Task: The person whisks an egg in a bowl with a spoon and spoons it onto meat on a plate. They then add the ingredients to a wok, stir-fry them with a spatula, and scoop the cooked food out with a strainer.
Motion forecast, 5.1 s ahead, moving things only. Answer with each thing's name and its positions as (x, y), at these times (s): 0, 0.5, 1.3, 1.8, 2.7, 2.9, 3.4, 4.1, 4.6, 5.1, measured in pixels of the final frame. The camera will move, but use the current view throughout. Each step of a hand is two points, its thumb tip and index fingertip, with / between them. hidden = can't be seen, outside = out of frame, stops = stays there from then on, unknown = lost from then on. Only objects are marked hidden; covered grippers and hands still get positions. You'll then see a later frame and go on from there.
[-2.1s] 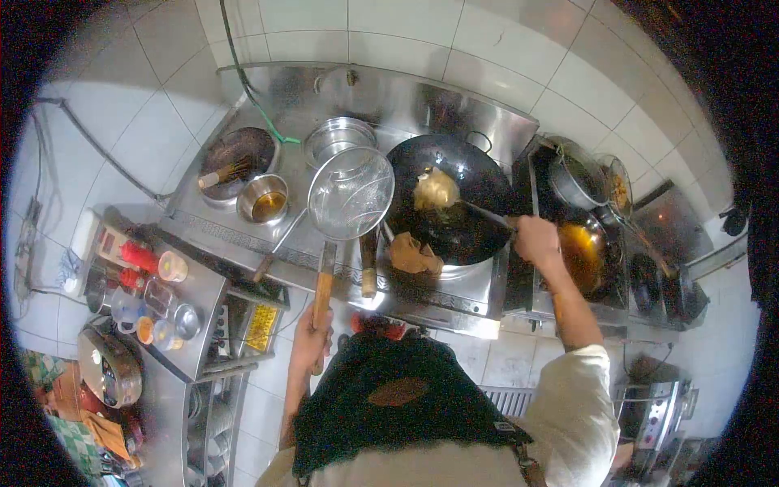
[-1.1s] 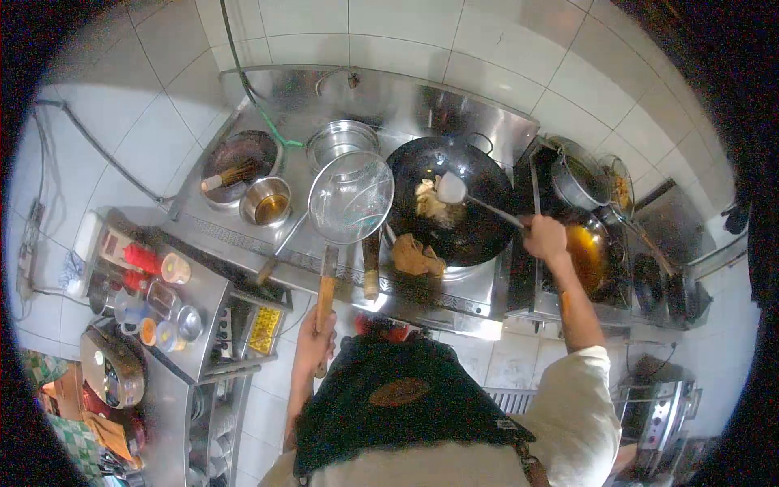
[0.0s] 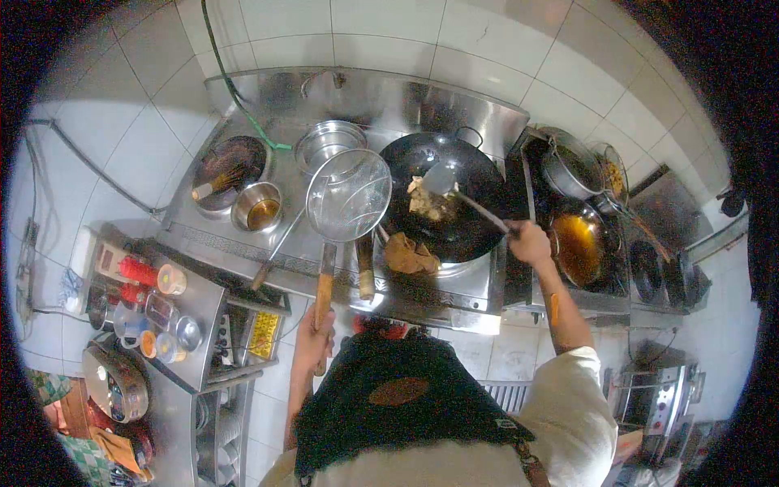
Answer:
mesh strainer with wooden handle: (344, 209) (338, 213) (342, 211) (376, 194) (361, 196) (361, 199) (353, 205) (358, 203) (393, 168) (408, 181)
long metal spatula: (477, 207) (485, 211) (497, 214) (485, 224) (476, 195) (476, 177) (476, 212) (504, 211) (522, 238) (476, 217)
pale meat pieces: (426, 200) (425, 198) (428, 199) (432, 198) (437, 192) (438, 192) (443, 202) (443, 206) (443, 206) (437, 192)
left hand: (334, 310)/(332, 308) (332, 314)/(329, 313) (334, 313)/(331, 314) (344, 293)/(340, 283) (339, 293)/(335, 292) (339, 296)/(335, 297) (335, 303)/(332, 301) (338, 301)/(335, 296) (352, 246)/(345, 240) (372, 238)/(365, 234)
right hand: (513, 234)/(510, 221) (517, 235)/(517, 225) (532, 240)/(525, 229) (520, 250)/(519, 243) (506, 226)/(506, 210) (506, 205)/(504, 192) (510, 242)/(500, 217) (525, 248)/(523, 238) (552, 244)/(552, 251) (500, 236)/(503, 230)

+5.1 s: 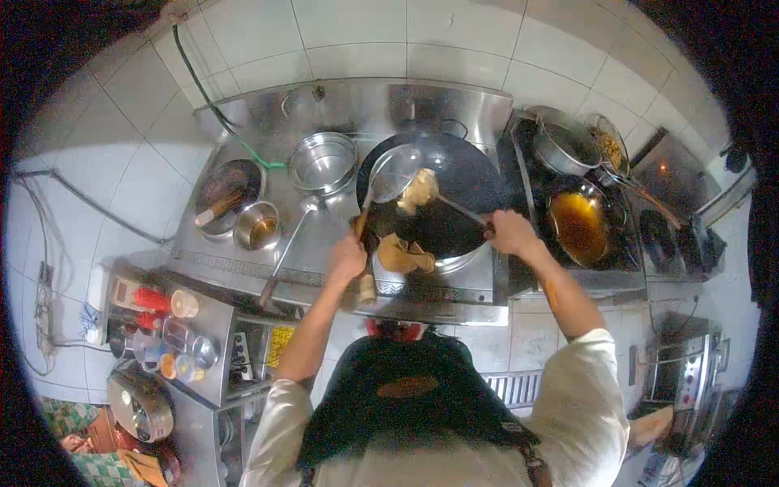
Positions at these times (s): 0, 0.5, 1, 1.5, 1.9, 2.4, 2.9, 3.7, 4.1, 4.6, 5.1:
mesh strainer with wooden handle: (389, 183) (356, 166) (356, 165) (360, 168) (362, 173) (373, 177) (377, 180) (393, 159) (406, 160) (401, 171) (404, 176)
long metal spatula: (460, 209) (478, 225) (487, 204) (470, 197) (479, 227) (449, 235) (458, 242) (455, 238) (450, 226) (473, 204) (473, 193)
pale meat pieces: (419, 190) (415, 196) (410, 189) (410, 194) (416, 194) (423, 186) (433, 181) (430, 181) (431, 183) (442, 156) (405, 174)
left hand: (361, 244)/(354, 241) (334, 244)/(329, 238) (334, 250)/(329, 241) (337, 255)/(332, 247) (339, 263)/(337, 257) (349, 266)/(344, 273) (351, 271)/(345, 275) (360, 224)/(355, 216) (373, 231)/(367, 231) (387, 234)/(389, 234) (393, 234)/(399, 237)
right hand: (488, 226)/(492, 219) (513, 228)/(518, 232) (520, 214)/(516, 206) (506, 215)/(505, 202) (511, 232)/(509, 230) (477, 258)/(473, 260) (451, 345)/(452, 329) (490, 262)/(472, 271) (463, 251)/(462, 255) (501, 248)/(501, 247) (507, 256)/(514, 243)

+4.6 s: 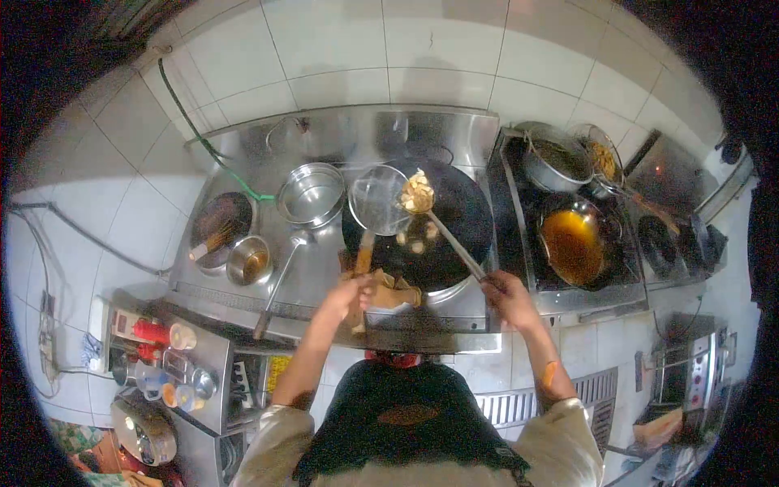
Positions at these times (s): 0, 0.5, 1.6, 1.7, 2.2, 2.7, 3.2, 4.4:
mesh strainer with wooden handle: (379, 211) (384, 215) (366, 202) (365, 202) (314, 214) (233, 269) (245, 266) (249, 261)
long metal spatula: (453, 241) (451, 232) (437, 257) (436, 256) (435, 264) (432, 272) (433, 247) (452, 242)
pale meat pieces: (417, 194) (386, 211) (365, 199) (365, 198) (317, 209) (233, 264) (248, 260) (253, 256)
left hand: (369, 273)/(372, 273) (375, 273)/(381, 275) (355, 274)/(363, 274) (355, 274)/(362, 275) (303, 289)/(315, 294) (248, 305)/(253, 311) (252, 311)/(252, 315) (390, 285)/(386, 284)
right hand: (483, 285)/(484, 283) (489, 293)/(496, 279) (462, 261)/(457, 262) (463, 264)/(458, 266) (489, 288)/(481, 283) (478, 304)/(475, 292) (462, 306)/(461, 299) (472, 280)/(473, 275)

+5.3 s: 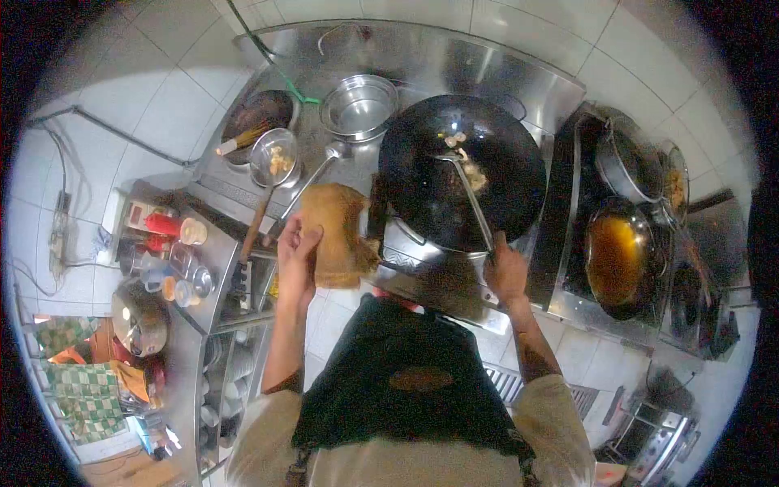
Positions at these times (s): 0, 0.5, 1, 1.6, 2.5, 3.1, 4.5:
long metal spatula: (472, 198) (479, 198) (499, 208) (506, 194) (512, 143) (313, 131) (203, 110)
large black wok: (461, 173) (461, 173) (461, 173) (465, 172) (456, 186) (349, 178) (290, 115)
brown cloth: (335, 234) (382, 261) (400, 227) (399, 229) (396, 268) (311, 270) (274, 211)
left hand: (316, 224)/(317, 209) (383, 244)/(385, 235) (397, 212)/(371, 209) (410, 217)/(414, 218) (405, 270)/(411, 259) (304, 259)/(315, 261) (252, 201)/(261, 197)
right hand: (490, 253)/(498, 235) (493, 263)/(503, 246) (509, 275)/(520, 261) (521, 237)/(514, 241) (533, 177)/(538, 183) (332, 151)/(338, 163) (208, 116)/(206, 119)

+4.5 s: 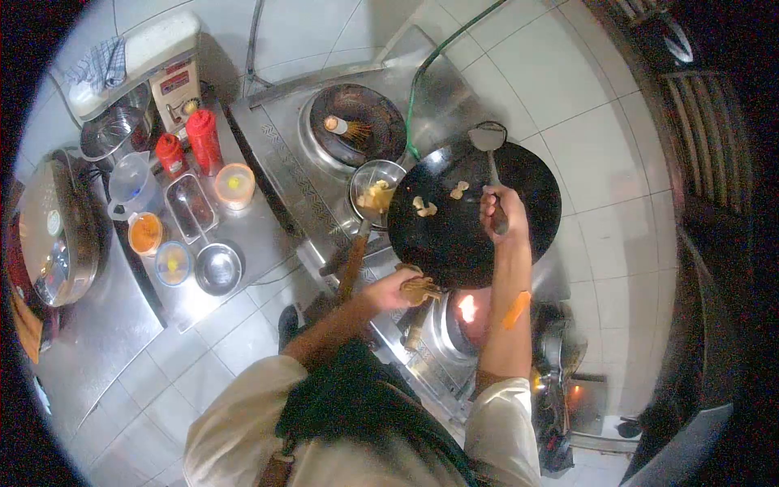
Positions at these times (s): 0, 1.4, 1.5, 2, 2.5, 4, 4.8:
long metal spatula: (493, 174) (507, 175) (507, 175) (508, 168) (512, 168) (548, 339) (497, 356)
large black wok: (475, 215) (484, 217) (484, 215) (487, 211) (489, 210) (495, 326) (494, 315)
brown cloth: (417, 287) (423, 288) (423, 289) (422, 282) (426, 285) (453, 352) (468, 364)
left hand: (415, 269)/(427, 274) (423, 293)/(431, 278) (422, 299)/(432, 278) (419, 274)/(430, 267) (425, 270)/(438, 269) (469, 349)/(467, 346) (483, 359)/(468, 371)
right hand: (488, 184)/(493, 190) (504, 187)/(506, 197) (502, 187)/(505, 197) (502, 180)/(507, 189) (508, 180)/(512, 190) (546, 346)/(546, 351) (494, 386)/(496, 383)

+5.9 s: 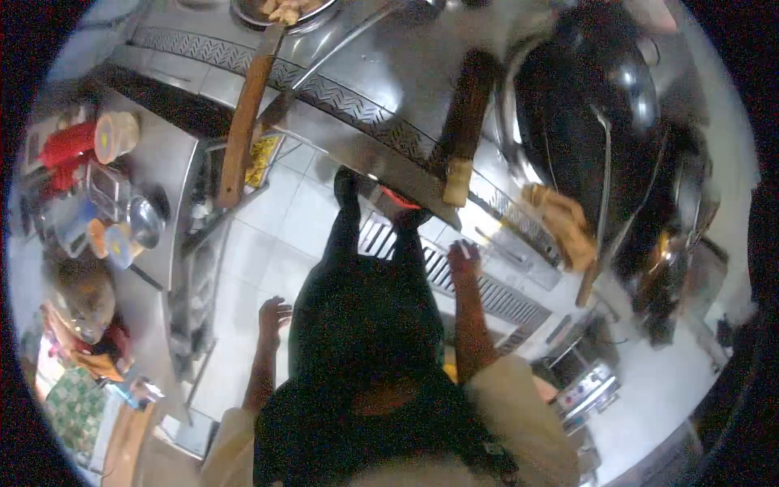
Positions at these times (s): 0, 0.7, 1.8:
left hand: (277, 298)/(283, 295) (320, 289)/(322, 289) unknown
right hand: (469, 241)/(461, 237) (472, 217)/(461, 205) (472, 214)/(459, 205)

